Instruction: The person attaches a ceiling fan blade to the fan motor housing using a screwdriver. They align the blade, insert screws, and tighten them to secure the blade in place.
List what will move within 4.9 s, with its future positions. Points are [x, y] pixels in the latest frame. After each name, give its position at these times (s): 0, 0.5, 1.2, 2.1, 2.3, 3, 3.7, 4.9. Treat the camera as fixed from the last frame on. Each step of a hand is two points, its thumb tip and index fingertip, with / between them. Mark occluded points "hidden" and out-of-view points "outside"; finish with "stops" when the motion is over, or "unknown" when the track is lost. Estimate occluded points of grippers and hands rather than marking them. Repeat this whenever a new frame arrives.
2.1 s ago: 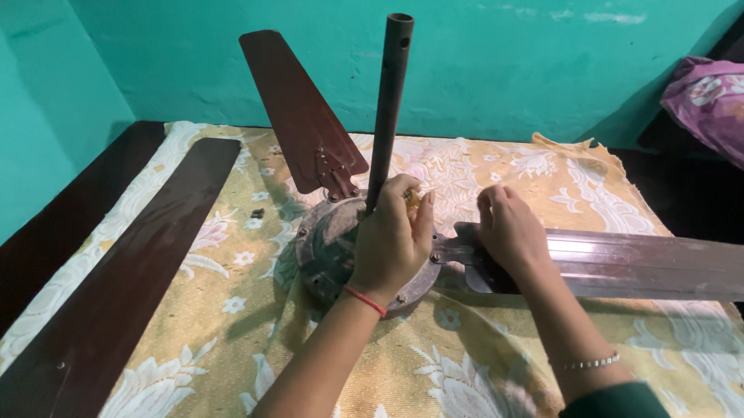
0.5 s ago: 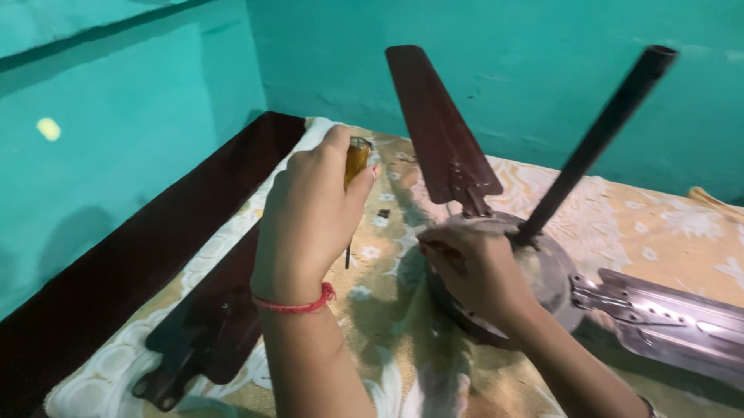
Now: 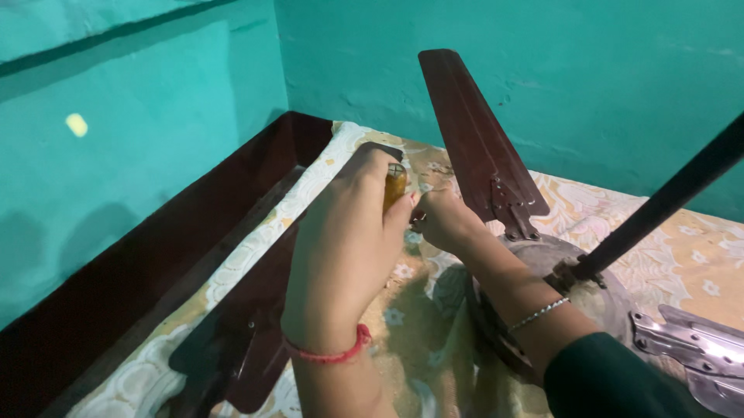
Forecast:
yellow-handled screwdriver: [394, 192] [402, 190] [406, 190] [411, 182] [411, 182] [411, 179] [442, 225] [563, 152]
brown ceiling fan blade: [703, 354] [703, 354] [703, 354] [703, 354] [703, 354] [703, 354] [703, 354] outside
left hand: [415, 190]/[390, 175] [419, 190]/[396, 170] [423, 189]/[397, 166] [429, 183]/[406, 158] [427, 184]/[402, 163] [424, 184]/[402, 158] [474, 194]/[455, 163] [603, 127]/[567, 119]
right hand: [419, 222]/[411, 215] [425, 244]/[411, 224] [404, 241]/[398, 229] [423, 240]/[406, 233] [417, 237]/[407, 225] [398, 242]/[391, 221] [484, 273]/[481, 247] [725, 359]/[726, 324]

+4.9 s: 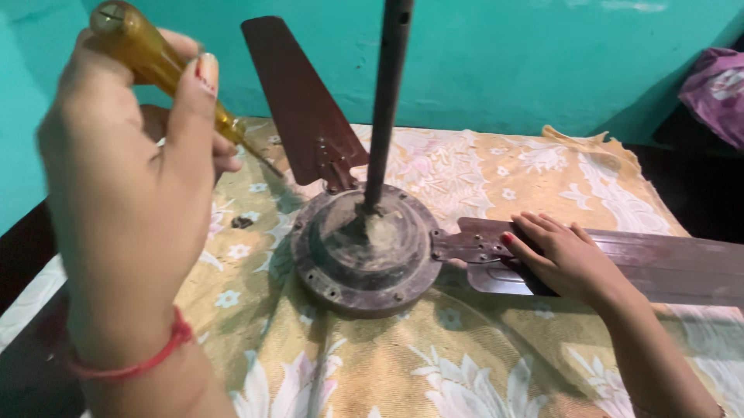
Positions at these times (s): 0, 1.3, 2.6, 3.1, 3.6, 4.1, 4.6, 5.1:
yellow-handled screwdriver: [186, 88] [439, 176] [431, 169] [444, 162] [482, 170] [473, 141] [486, 134] [515, 133]
brown ceiling fan blade: [610, 262] [661, 265] [624, 219] [624, 206] [662, 210] [636, 209] [635, 202] [642, 202]
left hand: [204, 59]/[181, 57] [469, 180]/[439, 163] [457, 164]/[436, 142] [472, 166]/[435, 115] [491, 185]/[503, 97] [489, 150]/[489, 64] [491, 147]/[508, 68] [495, 158]/[530, 93]
right hand: [512, 243]/[519, 216] [520, 226]/[521, 223] [533, 232]/[527, 230] [505, 241]/[487, 238] [499, 238]/[479, 246] [494, 238]/[473, 245] stops

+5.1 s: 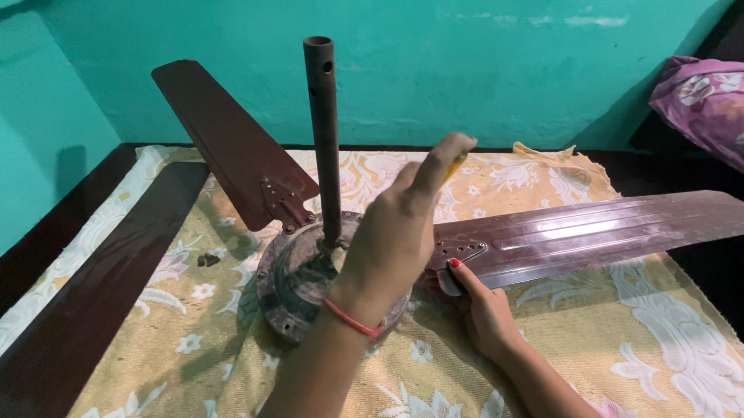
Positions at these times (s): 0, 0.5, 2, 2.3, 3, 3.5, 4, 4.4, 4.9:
yellow-handled screwdriver: [451, 170] [443, 181] [427, 167] [415, 168] [427, 169] [419, 170] [436, 181] [424, 169] [428, 170]
left hand: [437, 193]/[459, 131] [451, 192]/[464, 123] [434, 180]/[430, 111] [427, 177]/[413, 106] [434, 179]/[425, 112] [430, 175]/[422, 106] [453, 180]/[445, 110] [438, 171]/[437, 106] [442, 171]/[436, 110]
right hand: [458, 264]/[440, 269] [456, 263]/[439, 266] [461, 264]/[442, 267] [462, 264]/[444, 269] [462, 263]/[441, 267] [462, 263]/[442, 269] [488, 255]/[473, 253] [484, 261]/[465, 259] [486, 263]/[467, 262]

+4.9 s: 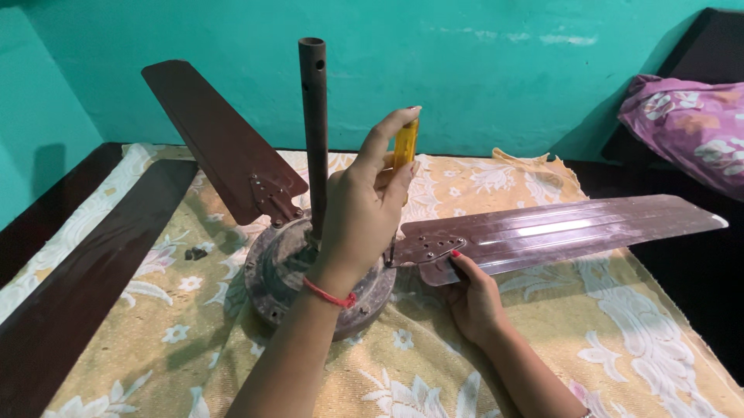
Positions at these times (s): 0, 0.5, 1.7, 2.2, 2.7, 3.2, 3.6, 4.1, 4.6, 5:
yellow-handled screwdriver: [402, 163] [396, 167] [386, 195] [387, 196] [382, 192] [423, 151] [429, 149] [407, 217] [417, 203] [399, 193]
left hand: [414, 164]/[409, 109] [411, 164]/[402, 111] [379, 191]/[386, 173] [374, 193]/[384, 188] [392, 176]/[382, 170] [434, 153]/[440, 119] [450, 152]/[449, 105] [414, 199]/[416, 185] [417, 188]/[424, 187] [415, 174]/[412, 161]

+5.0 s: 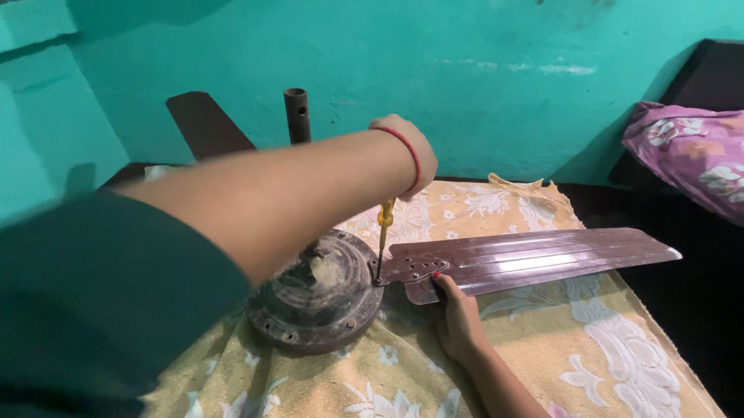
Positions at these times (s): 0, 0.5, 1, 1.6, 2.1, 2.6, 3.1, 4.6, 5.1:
yellow-handled screwdriver: [386, 214] [371, 188] [371, 195] [361, 196] [365, 196] [365, 197] [366, 201] [388, 174] [386, 173]
brown ceiling fan blade: [532, 258] [531, 253] [547, 252] [553, 264] [552, 265] [554, 266] [552, 267] [565, 261] [560, 265]
left hand: [401, 196]/[399, 184] [390, 183]/[383, 140] [384, 205]/[380, 146] [370, 195]/[358, 137] [374, 197]/[361, 139] [376, 199]/[365, 141] [376, 186]/[369, 146] [404, 171]/[395, 126] [395, 168]/[393, 133]
right hand: [438, 275]/[427, 276] [440, 275]/[430, 273] [468, 276]/[454, 270] [464, 275]/[460, 275] stops

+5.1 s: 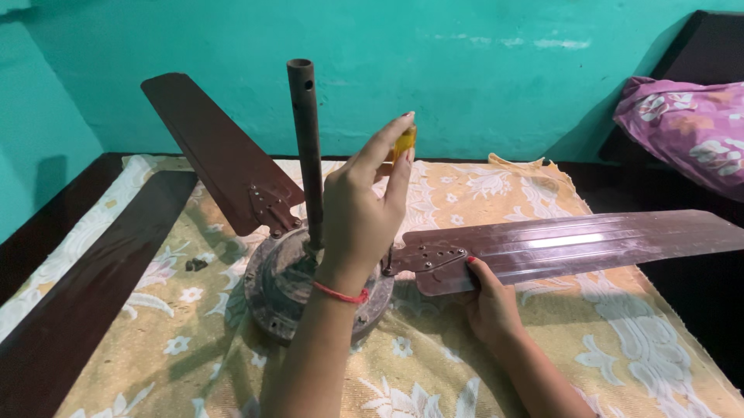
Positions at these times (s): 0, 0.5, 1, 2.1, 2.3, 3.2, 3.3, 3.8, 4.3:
left hand: [411, 151]/[409, 112] [419, 157]/[415, 116] [420, 159]/[418, 115] [418, 167]/[411, 119] [417, 161]/[415, 110] [417, 164]/[409, 116] [419, 166]/[408, 119] [411, 161]/[408, 112] [412, 157]/[404, 111]

